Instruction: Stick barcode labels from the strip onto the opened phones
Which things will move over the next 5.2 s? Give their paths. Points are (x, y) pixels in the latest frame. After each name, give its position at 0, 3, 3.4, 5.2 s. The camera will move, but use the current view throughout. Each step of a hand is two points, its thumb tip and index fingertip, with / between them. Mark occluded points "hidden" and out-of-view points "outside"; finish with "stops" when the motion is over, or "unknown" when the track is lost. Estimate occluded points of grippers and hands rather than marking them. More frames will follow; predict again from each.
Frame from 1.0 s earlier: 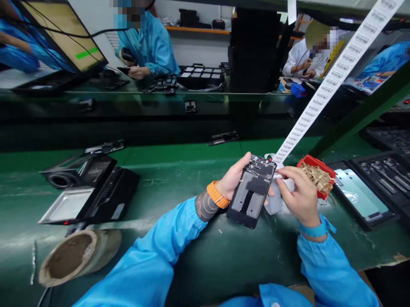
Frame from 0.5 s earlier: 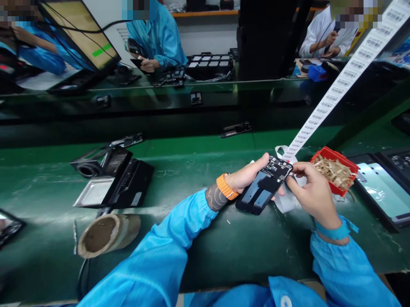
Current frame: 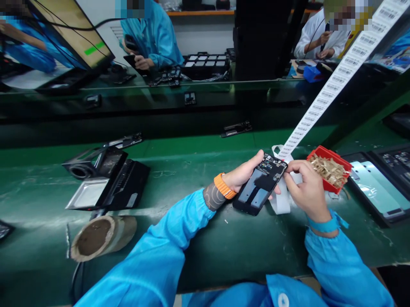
opened black phone: (260, 184) (273, 122) hidden hidden
long barcode label strip: (334, 84) (338, 57) (335, 35) (341, 96)
length of white backing paper: (281, 198) (272, 179) (307, 174) hidden
small white label sheet: hidden (247, 168) hidden (241, 151)

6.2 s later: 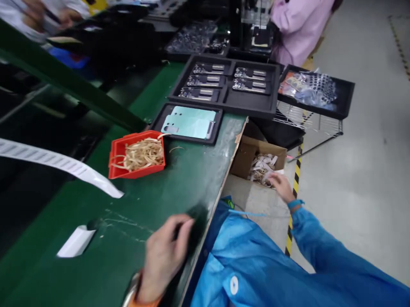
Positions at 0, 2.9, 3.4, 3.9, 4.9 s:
length of white backing paper: (270, 175) (243, 176) hidden hidden hidden
left hand: (188, 222)/(187, 226) outside (71, 283)/(3, 292) outside/(32, 274) outside/(66, 264)

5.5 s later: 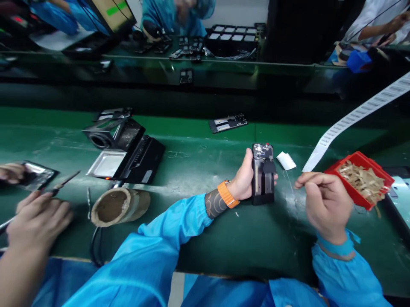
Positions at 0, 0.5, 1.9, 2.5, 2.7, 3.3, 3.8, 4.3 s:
opened black phone: (263, 174) (271, 187) (272, 183) (271, 186) (272, 183) (249, 171) (247, 169) (253, 162)
long barcode label strip: (359, 113) (359, 113) outside (375, 90) (355, 100) (409, 90) stops
small white label sheet: (286, 160) (286, 160) (286, 160) (286, 160) (286, 160) (286, 160) (286, 160) (296, 162)
small barcode label: hidden hidden hidden (298, 176) (304, 181) (249, 200) (243, 202) hidden
left hand: (246, 148)/(276, 168) (266, 160)/(287, 177) (266, 147)/(297, 178) (257, 147)/(298, 174) (258, 145)/(296, 167) (253, 157)/(261, 164) (254, 150)/(257, 162) (253, 138)/(273, 145)
right hand: (303, 183)/(303, 186) (273, 184)/(268, 185) (314, 179)/(315, 172) (301, 181)/(297, 181) (310, 182)/(312, 183) (250, 197)/(253, 203) (250, 195)/(261, 198) (290, 163)/(287, 161)

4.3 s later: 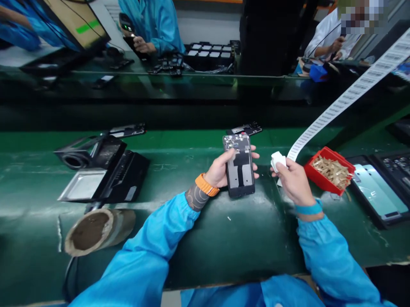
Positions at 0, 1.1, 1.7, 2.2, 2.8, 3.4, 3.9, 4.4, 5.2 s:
opened black phone: (239, 165) (250, 178) (255, 183) (255, 186) (255, 186) (256, 187) (254, 185) (255, 181) (258, 187)
small white label sheet: (278, 162) (273, 181) (275, 186) (275, 181) (273, 184) (274, 181) (271, 177) hidden hidden
left hand: (236, 145)/(255, 149) (258, 184)/(264, 184) (263, 190)/(267, 190) (255, 161)/(271, 183) (258, 163)/(270, 187) (248, 156)/(272, 183) (243, 154)/(270, 176) (245, 153)/(274, 167) (264, 159)/(262, 170)
right hand: (273, 164)/(270, 162) (277, 174)/(278, 169) (277, 176)/(277, 175) (278, 173)/(274, 172) (276, 173)/(275, 175) (274, 172)/(270, 175) (278, 173)/(277, 176) (263, 180)/(266, 186) (261, 184)/(264, 188)

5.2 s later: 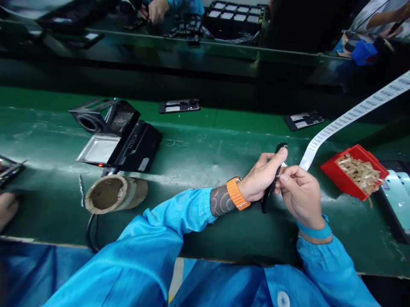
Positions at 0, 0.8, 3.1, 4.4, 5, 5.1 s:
opened black phone: (304, 119) (304, 119) (336, 114) (275, 168) (269, 167) (266, 165)
long barcode label strip: (356, 112) (356, 112) outside (394, 88) stops
left hand: (287, 148)/(281, 160) (291, 152)/(280, 158) (335, 119)/(326, 107) (288, 152)/(284, 150) (276, 149)/(282, 153) (274, 148)/(280, 153)
right hand: (280, 175)/(282, 180) (276, 176)/(282, 178) (315, 167)/(311, 170) (286, 169)/(281, 165) (286, 177)/(285, 180) (289, 178)/(289, 181)

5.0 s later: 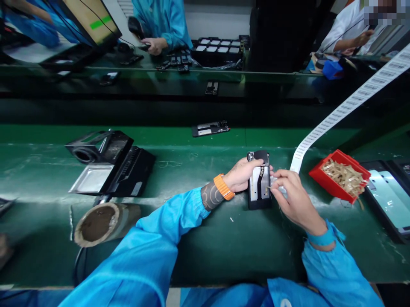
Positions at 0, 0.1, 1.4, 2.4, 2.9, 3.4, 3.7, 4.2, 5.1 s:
opened black phone: (259, 180) (257, 178) hidden (279, 169) (274, 195) (280, 190) (238, 179) (245, 172) (255, 170)
long barcode label strip: (351, 102) (351, 102) (351, 102) (351, 102) (401, 60) (367, 74) (339, 156) stops
small barcode label: hidden hidden hidden hidden (309, 175) (336, 171) (268, 202) (242, 210) hidden
right hand: (276, 187)/(275, 191) (278, 188)/(278, 192) (266, 187)/(265, 194) (381, 166)/(381, 172) (313, 178)/(309, 173) (334, 179)/(338, 180) (270, 197)/(271, 202) (243, 207)/(248, 213) (263, 195)/(265, 178)

